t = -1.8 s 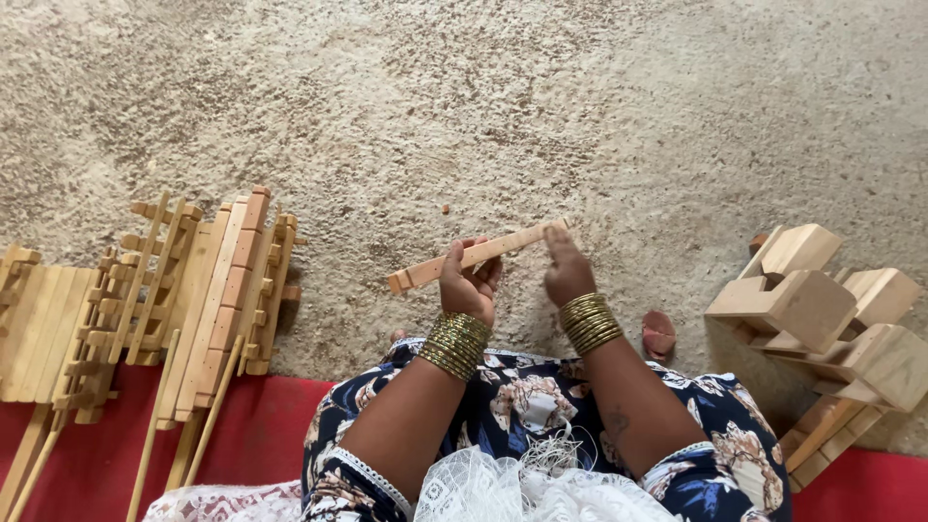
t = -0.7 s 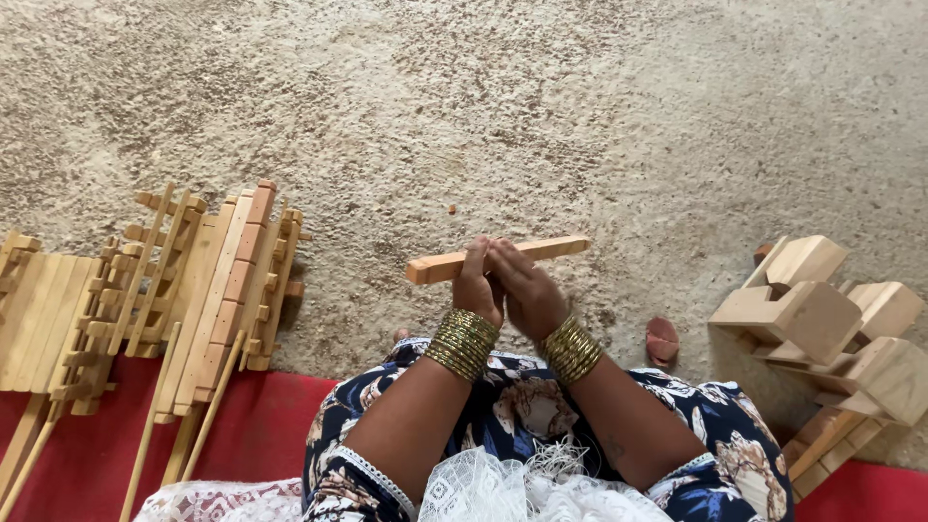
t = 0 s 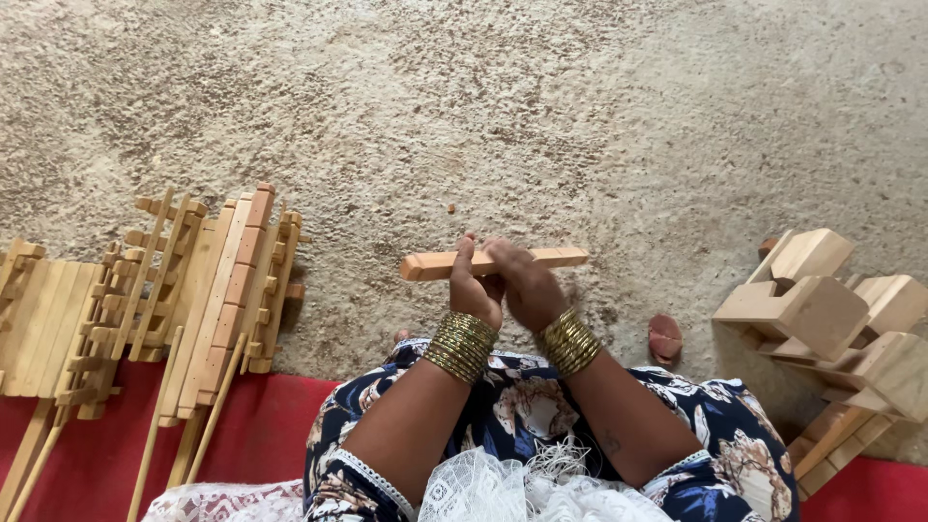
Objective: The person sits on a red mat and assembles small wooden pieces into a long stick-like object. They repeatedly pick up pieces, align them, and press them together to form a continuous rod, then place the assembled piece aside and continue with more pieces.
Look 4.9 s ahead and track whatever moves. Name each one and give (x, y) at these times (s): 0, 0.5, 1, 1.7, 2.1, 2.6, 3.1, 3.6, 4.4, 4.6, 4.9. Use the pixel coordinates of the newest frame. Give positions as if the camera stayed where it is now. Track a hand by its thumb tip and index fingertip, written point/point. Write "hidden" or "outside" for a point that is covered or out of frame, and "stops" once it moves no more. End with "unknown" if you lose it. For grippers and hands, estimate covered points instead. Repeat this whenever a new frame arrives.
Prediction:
notched wooden stick: (496, 261) (487, 258) (493, 254) (494, 256) (483, 257) (492, 254) (489, 253) (521, 258) (500, 255) (503, 256) (493, 257)
left hand: (466, 244)/(473, 236) (475, 243)/(474, 224) (478, 239)/(473, 225) (488, 236)/(498, 233) (475, 239)/(493, 246) (491, 239)/(501, 250) (481, 235)/(495, 247) (514, 244)/(528, 243) (483, 242)/(493, 241) (476, 244)/(492, 237) (468, 245)/(481, 236)
right hand: (495, 266)/(484, 251) (500, 265)/(491, 245) (543, 259)/(532, 227) (564, 256)/(564, 237) (491, 269)/(482, 241) (547, 259)/(536, 238) (564, 263)/(556, 238) (545, 270)/(527, 247) (575, 261)/(569, 234) (525, 273)/(511, 251) (553, 257)/(546, 242)

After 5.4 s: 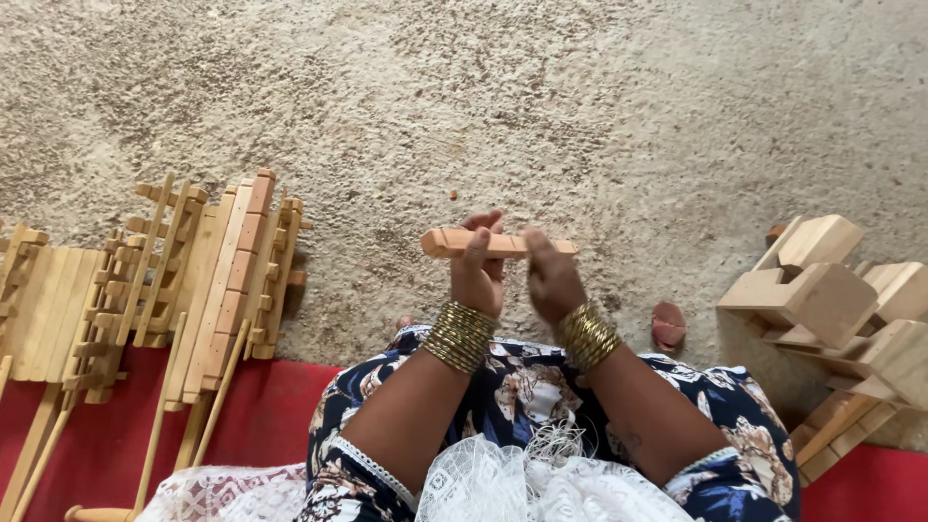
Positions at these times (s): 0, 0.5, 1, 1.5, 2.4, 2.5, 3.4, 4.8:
notched wooden stick: (500, 245) (495, 241) (486, 239) (486, 241) (514, 256) (512, 257) (514, 242) (485, 226)
left hand: (487, 232)/(485, 217) (414, 215)/(431, 207) (386, 216)/(394, 207) (389, 222)/(406, 218) (456, 240)/(461, 238) (453, 247)/(460, 242) (454, 230)/(474, 213) (468, 212)/(487, 213)
right hand: (532, 252)/(524, 229) (514, 259)/(507, 238) (540, 251)/(539, 235) (522, 259)/(520, 235) (519, 268)/(505, 239) (514, 276)/(501, 244) (517, 269)/(515, 236) (552, 243)/(541, 229)

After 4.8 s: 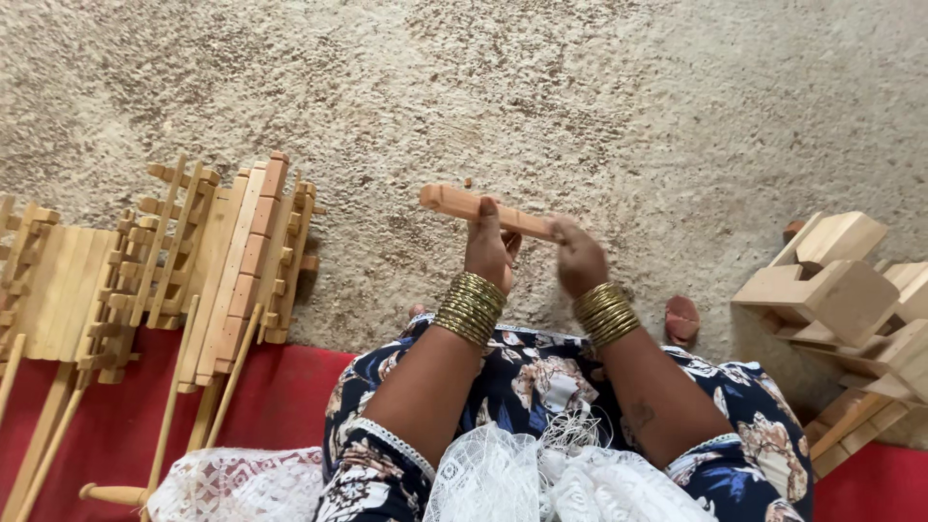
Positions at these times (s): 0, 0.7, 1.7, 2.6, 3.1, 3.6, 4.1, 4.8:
notched wooden stick: (497, 215) (446, 191) (477, 193) (549, 241) (479, 201) (521, 206) (520, 212) (495, 216)
left hand: (481, 200)/(499, 202) (434, 191)/(460, 186) (465, 205)/(496, 219) (534, 240)/(551, 264) (474, 191)/(488, 216) (517, 213)/(532, 218) (504, 208)/(530, 218) (484, 209)/(510, 221)
right hand: (564, 234)/(553, 219) (537, 238)/(553, 227) (512, 266)/(492, 258) (556, 219)/(548, 200) (522, 256)/(507, 244) (572, 221)/(569, 205) (523, 252)/(515, 242) (526, 251)/(514, 237)

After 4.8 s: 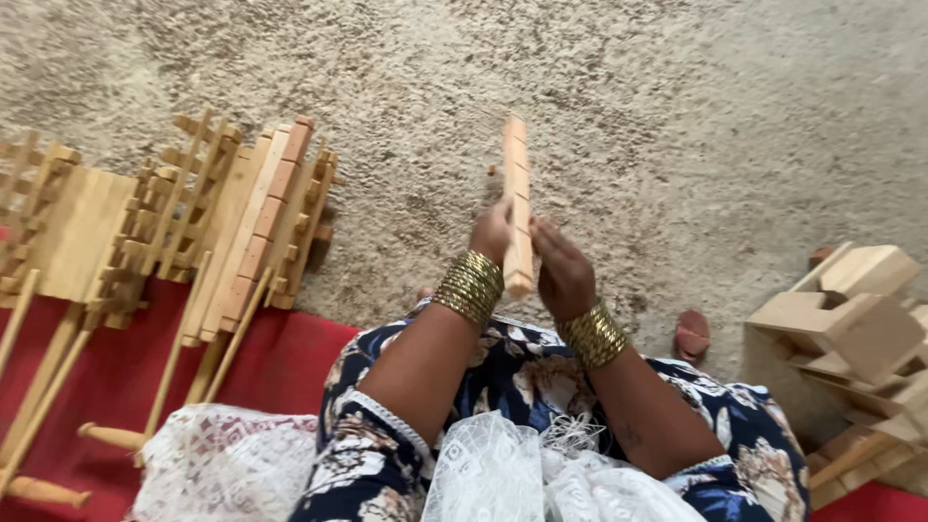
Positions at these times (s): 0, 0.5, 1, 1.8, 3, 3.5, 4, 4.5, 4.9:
notched wooden stick: (518, 207) (564, 251) (531, 214) (592, 246) (551, 222) (525, 209) (542, 208) (585, 256) (551, 258)
left hand: (507, 198)/(532, 214) (558, 246)/(567, 259) (532, 236)/(533, 232) (575, 237)/(593, 276) (542, 243)/(552, 249) (514, 217)/(531, 233) (524, 216)/(545, 234) (573, 250)/(590, 259) (593, 246)/(577, 214)
right hand: (545, 246)/(535, 230) (570, 216)/(579, 200) (529, 244)/(526, 229) (600, 252)/(596, 233) (558, 256)/(555, 235) (535, 276)/(528, 259) (549, 266)/(541, 252) (608, 239)/(614, 215) (573, 243)/(575, 230)

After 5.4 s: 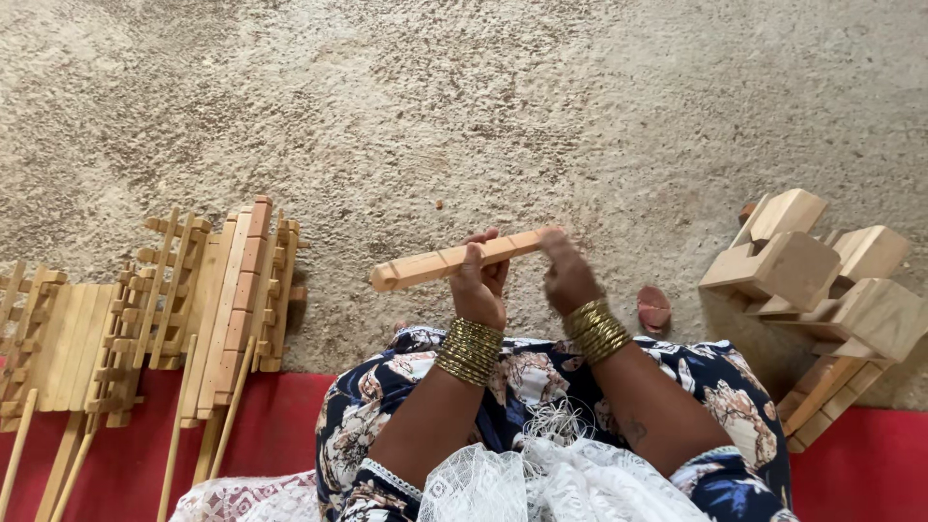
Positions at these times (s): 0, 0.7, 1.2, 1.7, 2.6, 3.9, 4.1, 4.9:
right hand: (556, 255)/(544, 237) (524, 264)/(506, 248) (546, 255)/(526, 235) (572, 250)/(567, 221) (518, 268)/(503, 250) (524, 267)/(505, 244) (549, 252)/(532, 234) (571, 248)/(556, 223)

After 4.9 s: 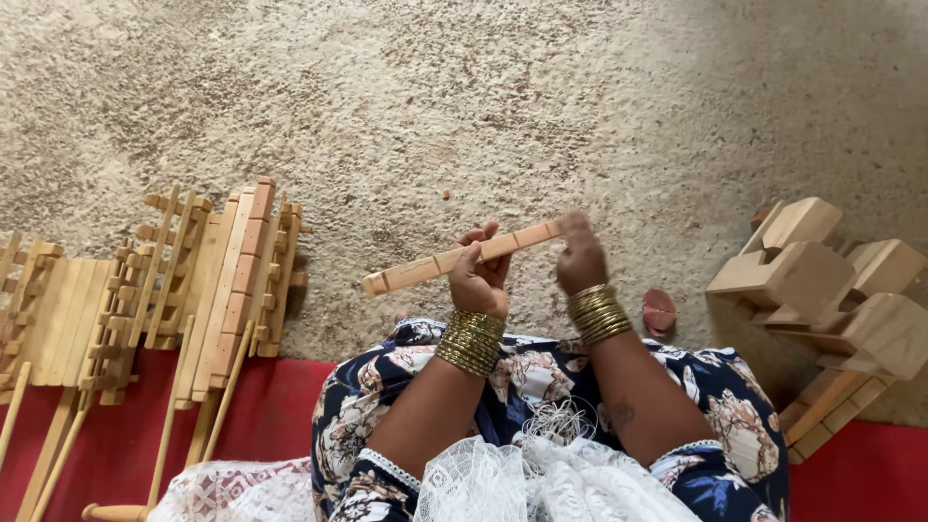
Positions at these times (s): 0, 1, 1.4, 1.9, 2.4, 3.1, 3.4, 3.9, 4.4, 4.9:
notched wooden stick: (470, 254) (467, 256) (474, 253) (474, 251) (478, 249) (493, 254) (494, 257) (493, 254) (489, 255) (487, 258)
small reddish-brown sandpaper piece: hidden hidden (536, 229) (541, 233) (563, 232) (542, 246) (551, 245) (551, 245) (562, 239) (559, 241)
left hand: (475, 247)/(475, 234) (479, 244)/(483, 232) (497, 242)/(492, 233) (500, 241)/(496, 232) (504, 242)/(500, 233) (511, 240)/(505, 234) (520, 245)/(516, 235) (519, 242)/(517, 230) (517, 248)/(511, 236) (516, 252)/(509, 241)
right hand: (577, 245)/(564, 219) (544, 250)/(528, 232) (540, 247)/(532, 242) (539, 250)/(540, 245) (559, 235)/(554, 227) (533, 249)/(535, 246) (542, 245)/(542, 240) stops

